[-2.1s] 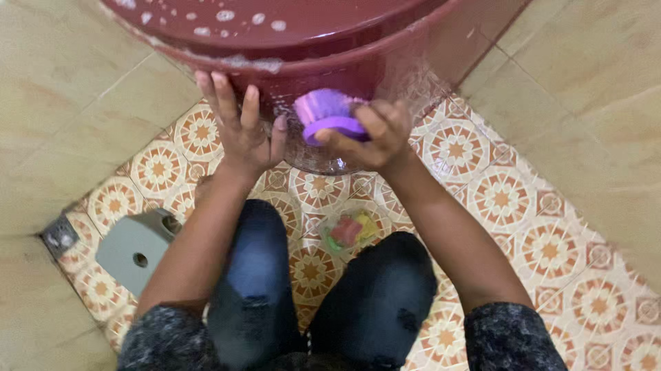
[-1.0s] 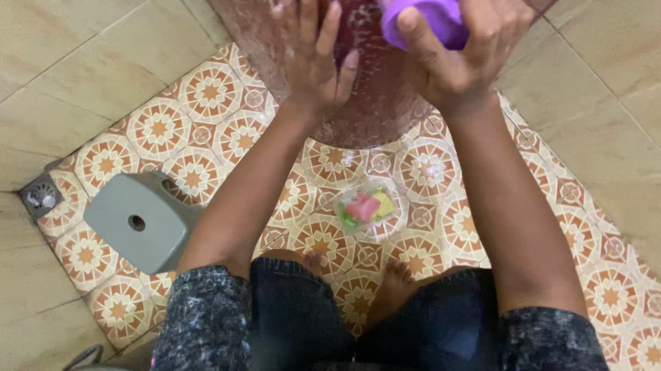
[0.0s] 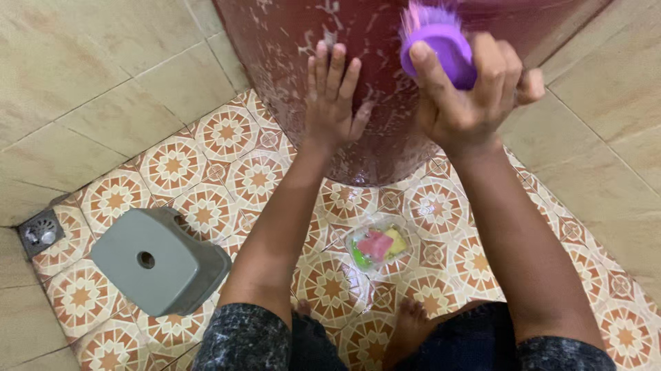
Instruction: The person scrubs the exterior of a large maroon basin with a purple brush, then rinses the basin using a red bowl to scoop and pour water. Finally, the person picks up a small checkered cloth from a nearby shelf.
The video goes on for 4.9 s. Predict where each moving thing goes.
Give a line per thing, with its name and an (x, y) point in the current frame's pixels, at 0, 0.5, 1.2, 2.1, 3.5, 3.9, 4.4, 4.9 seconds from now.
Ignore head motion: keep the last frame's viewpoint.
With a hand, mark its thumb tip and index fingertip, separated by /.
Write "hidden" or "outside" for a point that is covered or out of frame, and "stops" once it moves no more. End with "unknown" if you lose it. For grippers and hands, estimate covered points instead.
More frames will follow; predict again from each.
purple scrub brush: (438, 46) (423, 43) (400, 128) (398, 133) (465, 64) (512, 68) (411, 64) (391, 100)
left hand: (368, 100)/(355, 60) (367, 107)/(349, 71) (362, 106)/(355, 74) (360, 113)/(365, 88) (367, 104)/(361, 74) (369, 109)/(365, 78) (356, 101)/(340, 65) (337, 110)/(332, 81)
right hand: (425, 63)/(411, 51) (412, 68)/(393, 49) (390, 140)/(383, 145) (393, 130)/(381, 146) (436, 87)/(464, 54) (489, 78)/(538, 48) (396, 70)/(381, 50) (383, 120)/(369, 117)

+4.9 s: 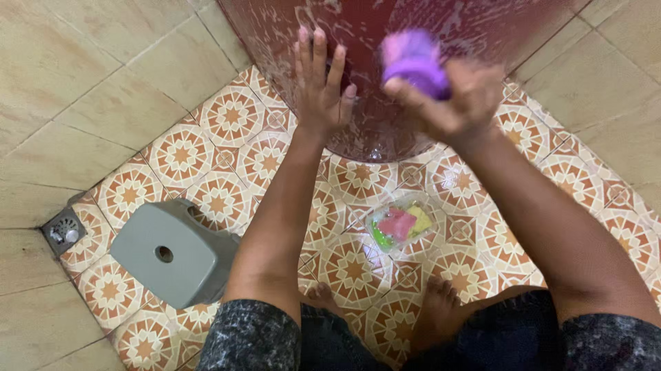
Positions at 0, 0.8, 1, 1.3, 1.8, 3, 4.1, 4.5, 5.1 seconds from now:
purple scrub brush: (413, 64) (376, 127) (391, 117) (372, 130) (389, 135) (417, 132) (407, 145) (405, 152) (377, 151)
left hand: (349, 82)/(340, 48) (350, 95)/(341, 65) (354, 98)/(344, 70) (349, 99)/(344, 72) (355, 99)/(346, 72) (379, 105)/(378, 80) (371, 133)/(368, 112) (368, 134)/(363, 117) (347, 132)/(351, 117)
right hand: (404, 90)/(389, 87) (381, 143)/(359, 143) (387, 135)/(368, 137) (381, 149)/(356, 146) (397, 152)/(373, 149) (408, 153)/(400, 152) (411, 155)/(385, 163) (411, 168)/(383, 164) (381, 165)/(366, 161)

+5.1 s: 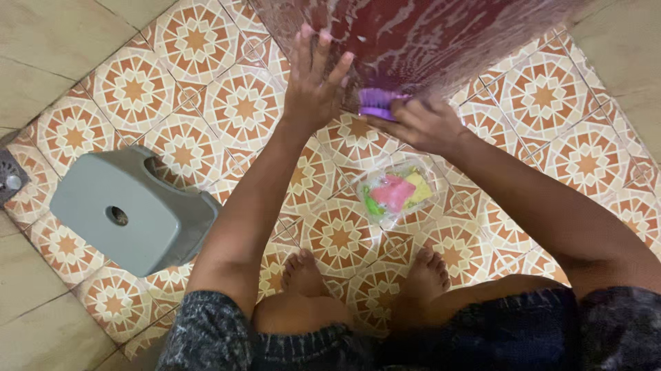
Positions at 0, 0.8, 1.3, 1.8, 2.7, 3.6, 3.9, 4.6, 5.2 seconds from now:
purple scrub brush: (381, 104) (380, 113) (388, 116) (395, 117) (388, 114) (465, 89) (424, 103) (399, 116) (383, 102)
left hand: (345, 74)/(352, 55) (347, 79)/(349, 56) (359, 87)/(357, 64) (353, 88)/(352, 62) (341, 96)/(356, 73) (350, 87)/(369, 66) (355, 84)/(374, 64) (334, 89)/(341, 62) (326, 85)/(330, 57)
right hand: (384, 123)/(366, 116) (404, 127)/(365, 132) (399, 132)/(369, 131) (402, 135)/(375, 130) (395, 133)/(366, 125) (448, 100)/(438, 106) (423, 109)/(405, 123) (410, 124)/(378, 125) (388, 124)/(358, 119)

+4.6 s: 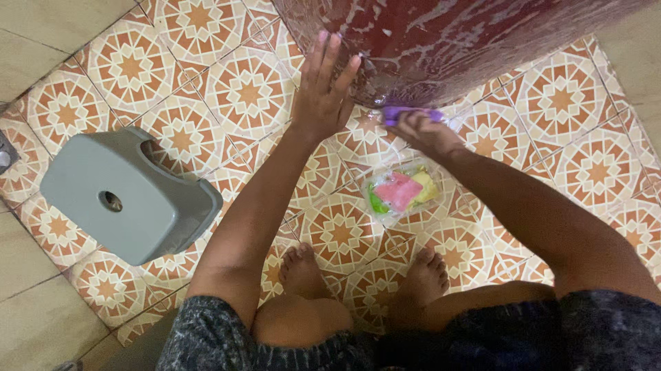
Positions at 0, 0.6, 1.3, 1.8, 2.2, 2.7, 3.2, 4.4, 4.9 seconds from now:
purple scrub brush: (409, 114) (395, 100) (447, 59) outside outside outside outside (551, 15) (541, 19)
left hand: (345, 84)/(355, 56) (337, 80)/(344, 50) (380, 65)/(393, 25) (413, 56)/(424, 2) (417, 54)/outside (441, 40)/outside (440, 42)/outside (463, 28)/outside (462, 27)/outside
right hand: (420, 123)/(386, 123) (398, 123)/(368, 117) (436, 82)/(419, 82) (493, 46)/(475, 27) (558, 25)/(565, 3) (645, 3)/outside (553, 17)/(554, 9) (519, 42)/(504, 34) (505, 40)/(501, 37)

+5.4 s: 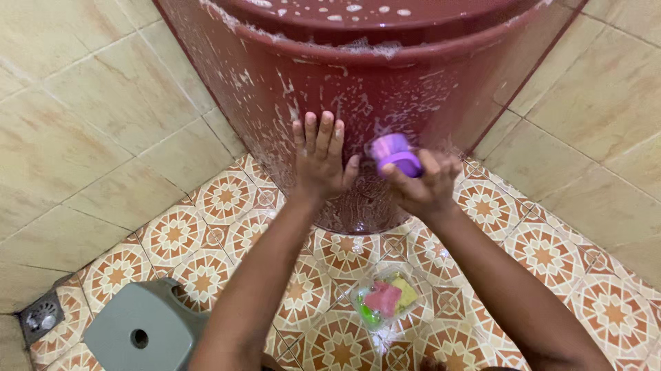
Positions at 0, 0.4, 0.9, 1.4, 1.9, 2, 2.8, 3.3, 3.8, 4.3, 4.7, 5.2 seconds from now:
purple scrub brush: (397, 157) (379, 153) (486, 94) (454, 162) (420, 240) (422, 256) (404, 281) (443, 255) (439, 273) (444, 281) (510, 161) (543, 49)
clear plastic soap container: (384, 299) (384, 299) (384, 299) (384, 299) (384, 299) (384, 299) (392, 303) (432, 284) (437, 273) stops
left hand: (355, 155)/(338, 122) (362, 151)/(339, 116) (369, 151)/(348, 118) (406, 200)/(416, 180) (397, 252)/(402, 244) (395, 268)/(400, 261) (375, 299)/(374, 290) (416, 288)/(419, 277) (417, 277)/(416, 271) (445, 255)/(445, 236) (492, 152)/(500, 139) (451, 110)/(456, 66)
right hand: (386, 167)/(381, 162) (379, 165)/(366, 158) (458, 116)/(511, 92) (440, 180)/(480, 158) (417, 251)/(425, 224) (419, 269)/(422, 242) (410, 294)/(406, 268) (449, 266)/(443, 243) (450, 284)/(434, 262) (455, 293)/(438, 267) (507, 178)/(525, 140) (530, 66)/(574, 34)

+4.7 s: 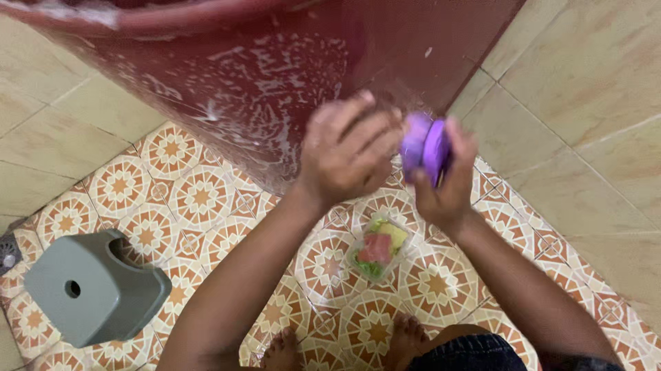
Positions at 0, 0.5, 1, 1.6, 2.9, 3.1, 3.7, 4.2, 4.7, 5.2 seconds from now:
purple scrub brush: (426, 148) (446, 4) outside outside outside outside outside outside outside outside
left hand: (388, 141)/(399, 127) (319, 87)/(312, 27) (318, 85)/(311, 26) (335, 74)/(332, 18) (375, 59)/outside (383, 50)/outside (432, 16)/outside (441, 10)/outside (445, 6)/outside (445, 8)/outside
right hand: (417, 169)/(449, 123) (422, 31)/outside (425, 27)/outside (439, 31)/outside (435, 32)/outside outside outside outside outside outside

